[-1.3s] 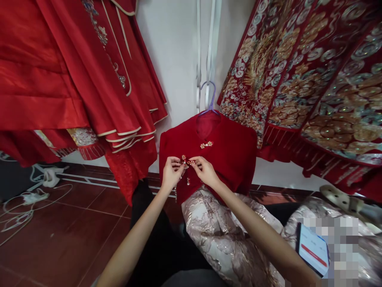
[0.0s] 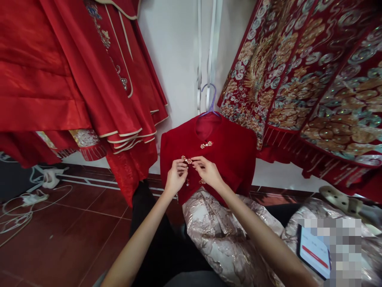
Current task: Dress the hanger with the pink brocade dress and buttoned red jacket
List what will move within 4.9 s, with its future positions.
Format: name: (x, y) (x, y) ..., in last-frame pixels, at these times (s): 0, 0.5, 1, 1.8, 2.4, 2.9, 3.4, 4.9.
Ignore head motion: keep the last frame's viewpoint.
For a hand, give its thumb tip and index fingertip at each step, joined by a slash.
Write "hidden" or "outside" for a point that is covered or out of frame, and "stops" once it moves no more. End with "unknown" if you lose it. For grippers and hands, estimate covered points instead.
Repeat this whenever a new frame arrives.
left hand: (187, 171)/(185, 163) (192, 191)/(188, 185) (193, 189)/(190, 183) (193, 186)/(191, 183) (193, 186)/(192, 183) (194, 187)/(193, 183) (189, 186)/(190, 181) (187, 161)/(188, 160)
right hand: (195, 165)/(192, 161) (203, 187)/(205, 184) (195, 188)/(194, 185) (195, 183)/(193, 182) (196, 182)/(194, 182) (196, 182)/(194, 181) (199, 179)/(196, 179) (204, 191)/(206, 187)

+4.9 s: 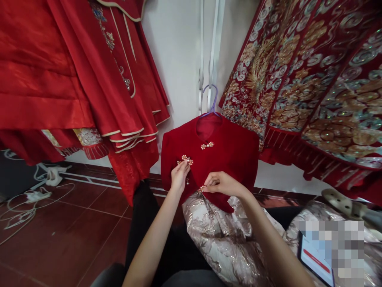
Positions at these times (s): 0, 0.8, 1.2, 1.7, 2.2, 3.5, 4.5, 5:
red velvet jacket: (210, 159) (211, 159) (213, 158) (214, 157) (218, 151) (178, 180) stops
pink brocade dress: (221, 233) (221, 233) (221, 233) (221, 233) (221, 233) (218, 209) (221, 209) (222, 210)
left hand: (187, 161)/(188, 160) (191, 157)/(194, 159) (208, 148)/(208, 144) (210, 147)/(211, 148) (191, 148)/(186, 153) (168, 138)/(168, 146) (185, 133)/(188, 139) (183, 134)/(186, 140)
right hand: (204, 190)/(206, 187) (207, 195)/(209, 190) (219, 197)/(219, 192) (218, 172)/(213, 163) (205, 137)/(223, 132) (257, 134)/(256, 131) (269, 161)/(275, 160) (269, 144)/(274, 147)

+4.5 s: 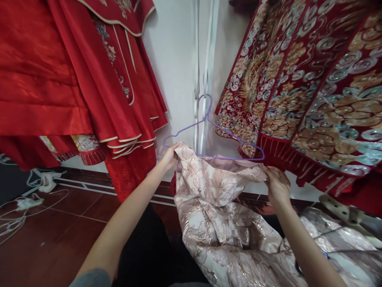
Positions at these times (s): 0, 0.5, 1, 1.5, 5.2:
red velvet jacket: (173, 186) (173, 186) (173, 186) (173, 186) (213, 146)
pink brocade dress: (216, 217) (216, 218) (214, 218) (212, 216) (214, 229)
left hand: (182, 140)/(185, 146) (180, 141)/(182, 146) (180, 143)/(184, 146) (160, 151)/(158, 150) (169, 134)/(169, 135)
right hand: (264, 168)/(269, 167) (263, 152)/(267, 154) unknown

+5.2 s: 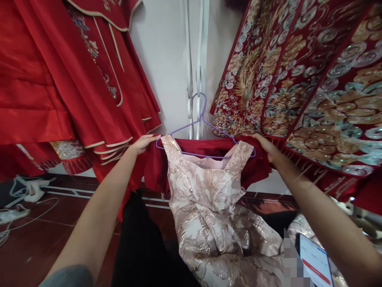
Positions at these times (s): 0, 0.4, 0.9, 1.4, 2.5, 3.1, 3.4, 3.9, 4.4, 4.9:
red velvet jacket: (209, 149) (201, 148) (201, 151) (206, 160) (204, 171) (204, 171) (203, 168) (206, 168) (202, 169) (202, 170)
left hand: (161, 137)/(162, 137) (156, 133)/(157, 129) (184, 147)/(182, 144) (195, 161)/(191, 154) (198, 161)/(197, 161) (197, 162)/(198, 163) (202, 169)/(201, 161) (195, 168)/(199, 161) (176, 175)/(179, 176) (173, 176)/(172, 170)
right hand: (248, 136)/(244, 142) (246, 146)/(254, 134) (214, 156)/(218, 166) (213, 161)/(220, 151) (202, 160)/(201, 154) (201, 161)/(202, 154) (194, 169)/(198, 152) (208, 184)/(207, 174) (179, 176)/(185, 167) (181, 175)/(180, 170)

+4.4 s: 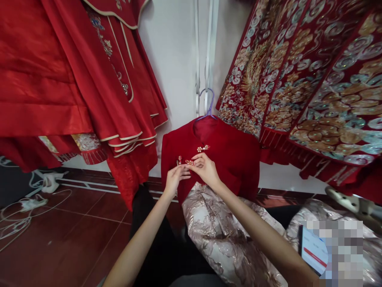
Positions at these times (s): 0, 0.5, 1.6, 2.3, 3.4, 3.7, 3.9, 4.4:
pink brocade dress: (220, 229) (220, 229) (220, 229) (220, 229) (226, 240) stops
left hand: (185, 166)/(187, 167) (181, 168)/(180, 162) (184, 163)/(183, 159) (193, 196)/(186, 180) (219, 207)/(217, 197) (197, 193)/(201, 191) (193, 192)/(193, 187) (198, 191)/(197, 186)
right hand: (188, 166)/(193, 159) (189, 166)/(188, 162) (186, 160)/(184, 158) (205, 176)/(206, 178) (206, 188)/(207, 186) (198, 179)/(200, 175) (198, 180)/(198, 175) (203, 186)/(200, 186)

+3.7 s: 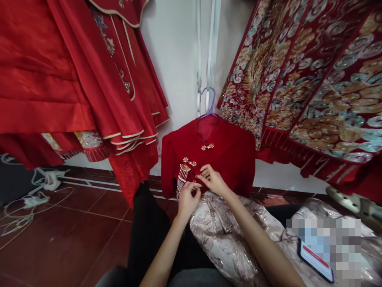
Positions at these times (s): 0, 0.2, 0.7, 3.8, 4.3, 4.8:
left hand: (198, 190)/(202, 188) (194, 190)/(194, 185) (199, 189)/(197, 184) (180, 190)/(177, 187) (189, 189)/(188, 190) (199, 188)/(200, 185)
right hand: (199, 176)/(200, 172) (199, 177)/(199, 173) (203, 184)/(200, 183) unknown

